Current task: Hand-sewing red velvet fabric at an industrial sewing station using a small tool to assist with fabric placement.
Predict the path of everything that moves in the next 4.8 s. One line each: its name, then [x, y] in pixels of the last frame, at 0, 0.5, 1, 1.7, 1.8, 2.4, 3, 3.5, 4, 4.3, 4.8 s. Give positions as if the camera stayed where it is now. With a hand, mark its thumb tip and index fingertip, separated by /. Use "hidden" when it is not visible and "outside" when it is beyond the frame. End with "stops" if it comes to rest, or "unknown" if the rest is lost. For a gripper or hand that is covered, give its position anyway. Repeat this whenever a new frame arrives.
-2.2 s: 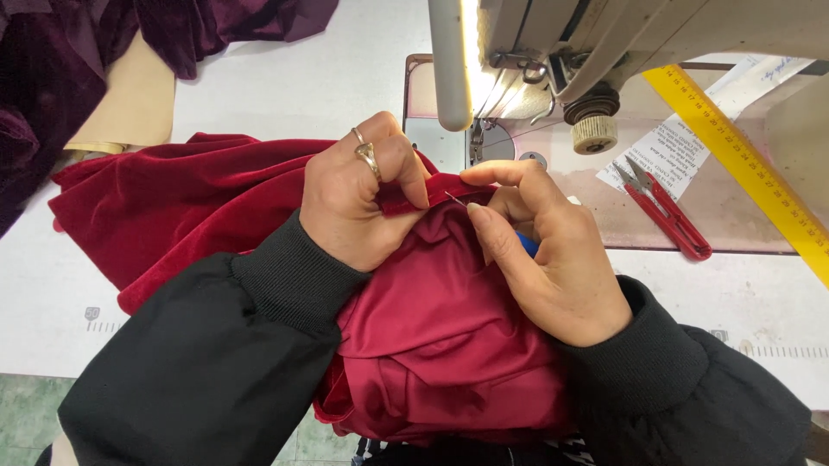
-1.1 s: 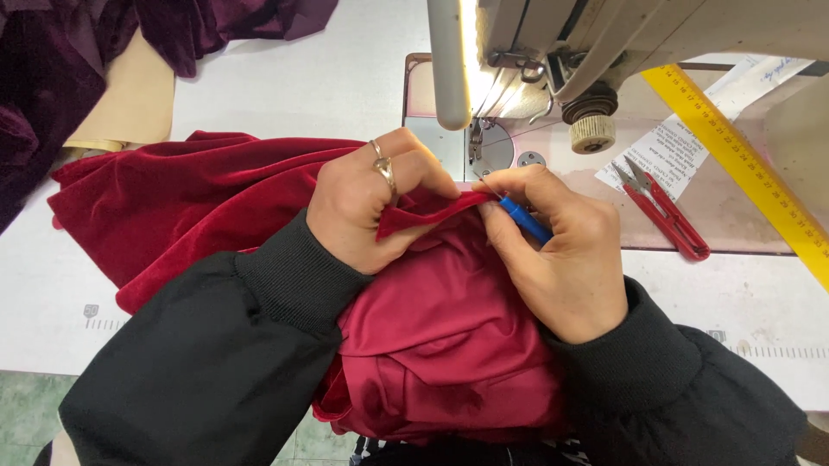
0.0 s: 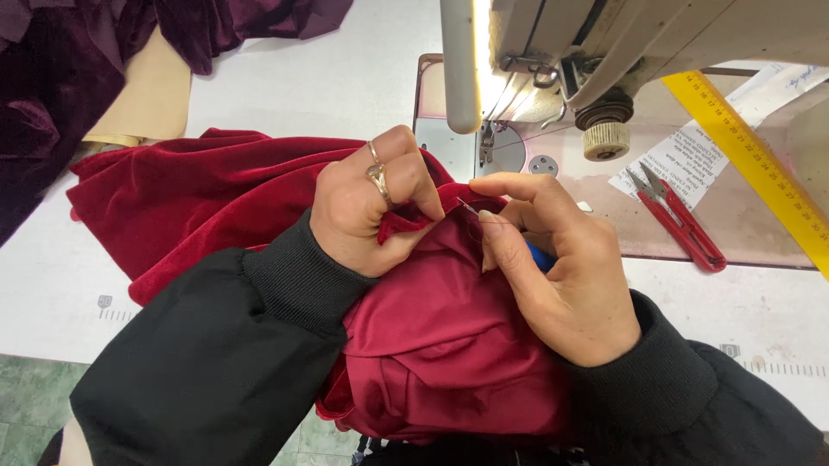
red velvet garment with satin lining: [409, 268] [410, 269] [410, 270] [412, 273] [413, 275] [413, 314] [428, 357] [423, 351] [422, 346] stops
blue-handled seam ripper: [536, 254] [535, 253] [533, 253] [481, 202] [483, 197] [503, 227] [524, 258] [540, 309] [541, 318] [535, 314] [532, 311]
left hand: [441, 198]/[434, 214] [445, 200]/[432, 219] [444, 202]/[434, 220] [447, 204]/[438, 228] [451, 204]/[439, 230] [447, 229]/[449, 258] [435, 262]/[413, 308] [414, 250]/[412, 290] [432, 261]/[429, 280] stops
right hand: [485, 222]/[473, 189] [482, 219]/[473, 192] [482, 216]/[471, 196] [487, 208]/[459, 187] [497, 202]/[460, 191] [525, 172]/[498, 207] [473, 260]/[471, 255] [487, 278]/[454, 248] [485, 275]/[452, 250] [478, 281]/[451, 251] [475, 279]/[452, 252]

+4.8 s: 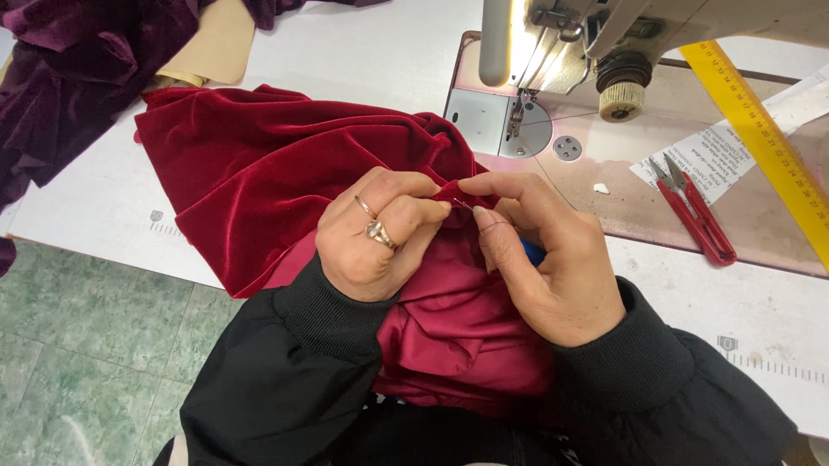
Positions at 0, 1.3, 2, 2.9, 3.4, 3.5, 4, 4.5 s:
red velvet garment with satin lining: [425, 265] [426, 262] [438, 255] [427, 250] [430, 253] [433, 257] [431, 277] [430, 291]
blue-handled seam ripper: [530, 249] [528, 250] hidden [672, 212] [632, 234] [636, 233] [614, 234] [557, 303]
left hand: [443, 191]/[438, 209] [455, 196]/[441, 183] [458, 201]/[448, 206] [439, 194]/[452, 182] [451, 208]/[464, 193] [457, 208]/[475, 198] [460, 228]/[464, 245] [460, 238]/[475, 228]
right hand: [482, 214]/[465, 189] [483, 207]/[464, 194] [579, 165]/[537, 176] [629, 174]/[610, 170] [567, 205]/[552, 218] [577, 201]/[563, 212] [560, 214]/[558, 201] [509, 267]/[493, 221]

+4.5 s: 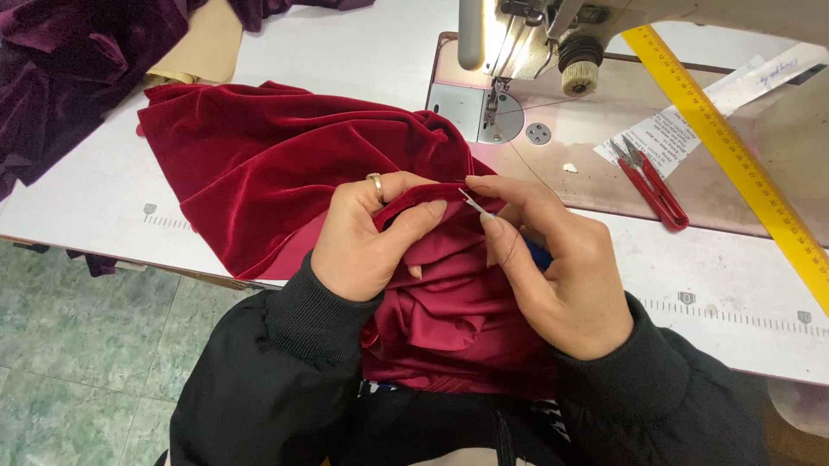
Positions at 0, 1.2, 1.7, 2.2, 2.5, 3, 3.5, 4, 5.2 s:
red velvet garment with satin lining: [421, 252] [427, 253] [423, 249] [408, 229] [410, 237] [412, 235] [428, 234] [440, 233] hidden
blue-handled seam ripper: [534, 251] [539, 204] [576, 218] [670, 185] [535, 206] [624, 217] [627, 224] [725, 201] outside
left hand: [446, 204]/[459, 196] [446, 213]/[458, 202] [434, 200]/[445, 195] [378, 174]/[385, 162] [408, 185]/[417, 175] [385, 178]/[395, 170] [374, 193]/[399, 182] [366, 198]/[415, 177] unknown
right hand: [490, 222]/[475, 184] [543, 179]/[528, 177] [512, 212]/[524, 210] [633, 168]/[637, 176] [469, 206]/[468, 168] [567, 206]/[571, 215] [565, 227]/[562, 227] [659, 185]/[661, 199] outside

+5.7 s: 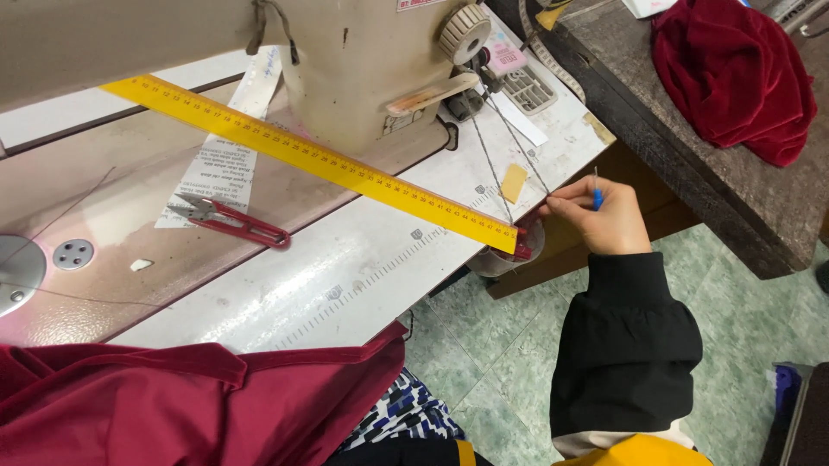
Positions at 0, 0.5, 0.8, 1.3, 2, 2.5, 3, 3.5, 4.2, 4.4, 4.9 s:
blue-handled seam ripper: [597, 195] [591, 152] [401, 272] [93, 388] outside outside outside outside outside outside outside
right hand: [544, 205]/[546, 195] [557, 145]/[554, 124] [337, 271]/[332, 270] [54, 400]/[19, 402] outside outside outside outside outside outside outside

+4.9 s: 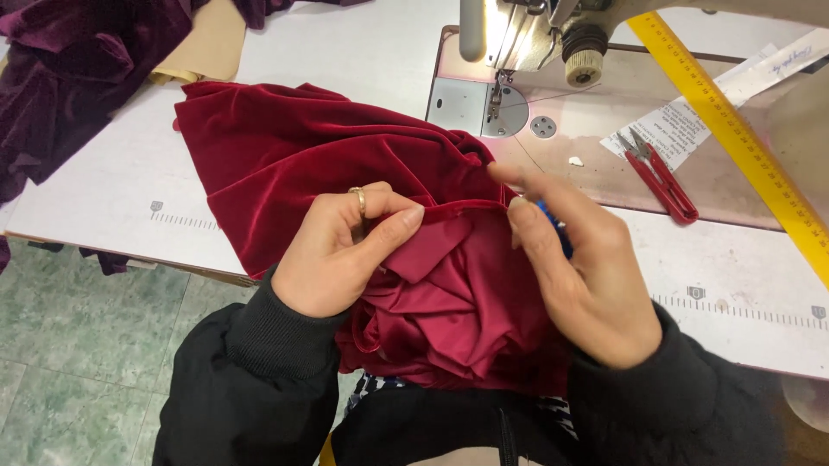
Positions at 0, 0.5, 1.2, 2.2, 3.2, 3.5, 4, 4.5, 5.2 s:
red velvet garment with satin lining: [408, 249] [407, 254] [412, 258] [409, 265] [424, 249] [429, 259] [430, 262] stops
blue-handled seam ripper: [549, 217] [515, 270] [463, 211] [477, 240] [538, 226] [529, 268] [519, 270] [528, 273] [526, 274]
left hand: [417, 214]/[428, 233] [423, 212]/[439, 225] [428, 217]/[439, 237] [426, 217]/[442, 220] [422, 212]/[433, 210] [430, 211]/[423, 228] [434, 215]/[418, 240] stops
right hand: [521, 206]/[494, 173] [462, 240]/[442, 203] [476, 215]/[448, 202] [451, 222]/[444, 228] [499, 222]/[490, 202] [479, 244]/[455, 209] [467, 247]/[450, 207] [475, 245]/[453, 209] [471, 244]/[447, 216]

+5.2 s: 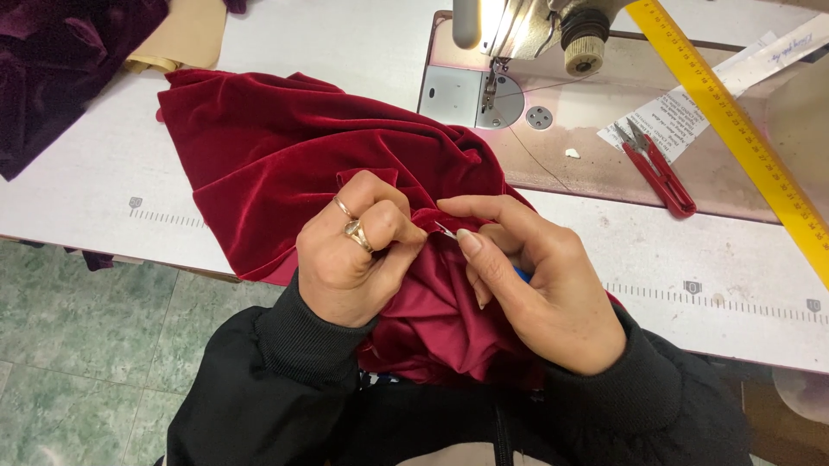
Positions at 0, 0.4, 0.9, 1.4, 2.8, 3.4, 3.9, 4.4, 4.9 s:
blue-handled seam ripper: [519, 272] [515, 274] [506, 182] [553, 209] [520, 276] stops
left hand: [422, 216]/[405, 242] [422, 215]/[405, 244] [423, 222]/[406, 250] [428, 224]/[408, 253] [431, 219]/[430, 237] stops
right hand: [462, 241]/[437, 211] [459, 241]/[434, 210] [519, 189]/[489, 185] [507, 198]/[511, 204] [469, 247]/[451, 212] [467, 249]/[446, 218] stops

